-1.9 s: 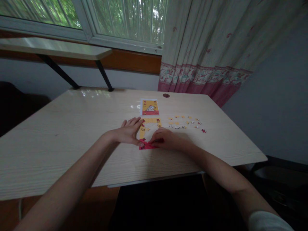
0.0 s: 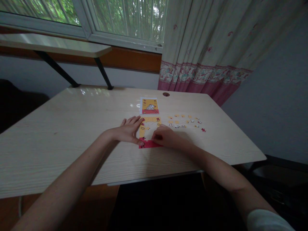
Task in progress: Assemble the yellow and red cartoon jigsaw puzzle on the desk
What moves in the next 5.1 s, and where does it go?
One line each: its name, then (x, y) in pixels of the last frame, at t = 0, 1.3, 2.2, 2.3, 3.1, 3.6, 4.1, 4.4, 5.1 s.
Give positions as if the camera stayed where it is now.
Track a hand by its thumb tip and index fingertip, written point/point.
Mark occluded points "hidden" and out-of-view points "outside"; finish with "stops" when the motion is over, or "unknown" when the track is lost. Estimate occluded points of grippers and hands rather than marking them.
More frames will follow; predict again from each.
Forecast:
red jigsaw piece with knobs: (204, 130) (204, 130) (203, 129) (203, 129) (183, 129) hidden hidden hidden hidden
elongated red jigsaw piece: hidden hidden (172, 137) (172, 137) (172, 137) (172, 138) (166, 132) (156, 127) (154, 123)
left hand: (143, 145)/(143, 118) (142, 141)/(143, 118) (141, 129)/(142, 119) (141, 129)/(142, 119) (141, 125)/(143, 121) (141, 125)/(143, 122) (148, 126)/(149, 127) (152, 128)/(153, 130) (150, 124)/(149, 125)
right hand: (154, 140)/(154, 142) (162, 139)/(159, 123) (202, 127)/(202, 126) (203, 131)/(203, 129) (183, 131)/(182, 129) (174, 139)/(173, 138) (167, 134)/(167, 132) (156, 127)/(157, 126) (157, 124)/(156, 123)

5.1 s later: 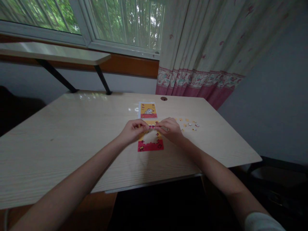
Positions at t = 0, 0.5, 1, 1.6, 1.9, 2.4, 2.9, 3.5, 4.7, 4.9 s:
elongated red jigsaw piece: (152, 127) (150, 130) (158, 123) (151, 131) (154, 128) (169, 138) stops
red jigsaw piece with black and white marking: (179, 143) (179, 143) (179, 143) (179, 143) (179, 143) (179, 143) (178, 144) (178, 144) (148, 125) (149, 125)
left hand: (148, 128)/(148, 129) (148, 128)/(148, 130) (147, 125)/(146, 125) (152, 131)/(150, 130) (150, 131)/(150, 131) (140, 123)/(142, 124) (140, 124)/(142, 125) (141, 124)/(143, 125) (146, 126)/(146, 127) (146, 126)/(146, 126)
right hand: (155, 128)/(155, 127) (153, 133)/(152, 129) (158, 127)/(158, 122) (153, 133)/(152, 127) (157, 129)/(157, 127) (173, 137)/(171, 138) (180, 148)/(178, 146) (181, 148)/(178, 144) (149, 129)/(151, 123) (149, 128)/(150, 124)

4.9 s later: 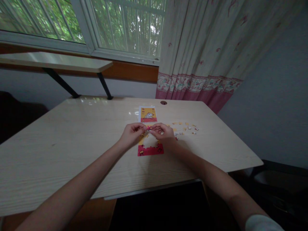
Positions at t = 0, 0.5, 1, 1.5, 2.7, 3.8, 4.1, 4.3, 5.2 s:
red jigsaw piece with black and white marking: (149, 129) (151, 130) (150, 128) (150, 130) (144, 145) stops
left hand: (147, 130)/(146, 131) (149, 132)/(148, 132) (149, 131)/(148, 131) (146, 129)/(146, 131) (141, 146)/(142, 127) (145, 145)/(142, 125) (144, 145)/(142, 125) (144, 145)/(142, 125) (143, 134)/(141, 123)
right hand: (149, 132)/(151, 128) (154, 128)/(151, 125) (151, 130)/(151, 128) (152, 132)/(153, 130) (146, 147)/(146, 145) (178, 119)/(177, 121) (195, 122)/(195, 123) (196, 130)/(197, 130) (171, 145)/(170, 143)

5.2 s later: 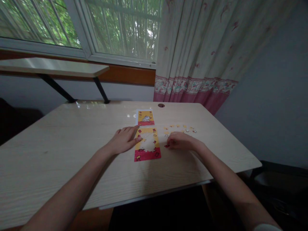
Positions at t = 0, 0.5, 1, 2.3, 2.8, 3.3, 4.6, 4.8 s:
elongated red jigsaw piece: (167, 146) (169, 149) (158, 138) (155, 136) (155, 136) (158, 135) (155, 148) (158, 149)
left hand: (141, 138)/(139, 127) (140, 137)/(138, 127) (151, 140)/(151, 141) (152, 137)/(152, 139) (152, 138)/(151, 138) (147, 134)/(147, 134) (143, 137)/(144, 139) (142, 136)/(144, 137)
right hand: (170, 148)/(169, 146) (170, 151)/(170, 149) (160, 140)/(158, 138) (159, 137)/(158, 137) (159, 137)/(158, 136) (162, 137)/(163, 136) (157, 150)/(156, 150) (163, 148)/(162, 148)

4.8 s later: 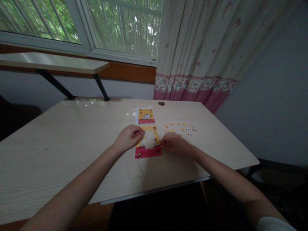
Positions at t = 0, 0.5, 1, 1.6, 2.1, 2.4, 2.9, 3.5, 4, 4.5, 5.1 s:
red jigsaw piece with knobs: hidden (173, 139) (173, 139) (173, 139) (173, 139) (173, 139) (173, 139) (173, 140) (171, 140) (152, 137) (153, 137)
elongated red jigsaw piece: (158, 146) (170, 146) (170, 146) (155, 143) (153, 145) (154, 145) (184, 139) hidden hidden hidden (186, 141)
left hand: (142, 134)/(144, 135) (141, 133)/(143, 134) (139, 133)/(142, 133) (140, 139)/(139, 127) (140, 147)/(139, 127) (140, 147)/(139, 127) (140, 147)/(138, 127) (140, 145)/(138, 127) (142, 135)/(141, 126) (151, 139)/(149, 141) (150, 138)/(149, 140)
right hand: (163, 146)/(162, 146) (175, 148)/(175, 148) (173, 149)/(170, 148) (154, 145)/(154, 142) (154, 146)/(152, 144) (154, 148)/(153, 145) (183, 141)/(181, 141) (177, 141)/(174, 141) (174, 144)/(172, 143) (151, 139)/(150, 134) (154, 139)/(154, 136)

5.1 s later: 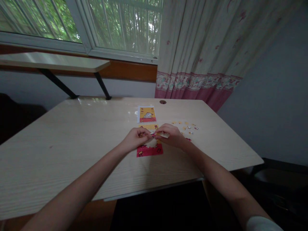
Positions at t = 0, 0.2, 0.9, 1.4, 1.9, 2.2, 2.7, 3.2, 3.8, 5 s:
red jigsaw piece with knobs: (154, 135) (153, 143) (153, 146) (153, 146) (154, 146) (154, 146) (154, 146) (154, 146) (154, 146) hidden
elongated red jigsaw piece: (189, 139) (189, 139) (189, 139) (189, 139) (188, 139) (188, 139) (158, 133) (150, 137) (150, 133) (151, 146)
left hand: (151, 137)/(150, 139) (150, 138)/(151, 138) (149, 148)/(152, 150) (150, 148)/(152, 150) (146, 139)/(149, 136) (139, 132)/(141, 130) (143, 134)/(145, 135) (146, 138)/(147, 140) (145, 132)/(145, 133) (147, 143)/(143, 125)
right hand: (156, 138)/(155, 135) (156, 145)/(157, 142) (157, 146)/(157, 144) (158, 146)/(157, 146) (183, 138)/(182, 137) (190, 141)/(190, 140) (160, 135)/(161, 133) (150, 138)/(153, 135) (154, 133)/(154, 130) (153, 146)/(154, 145)

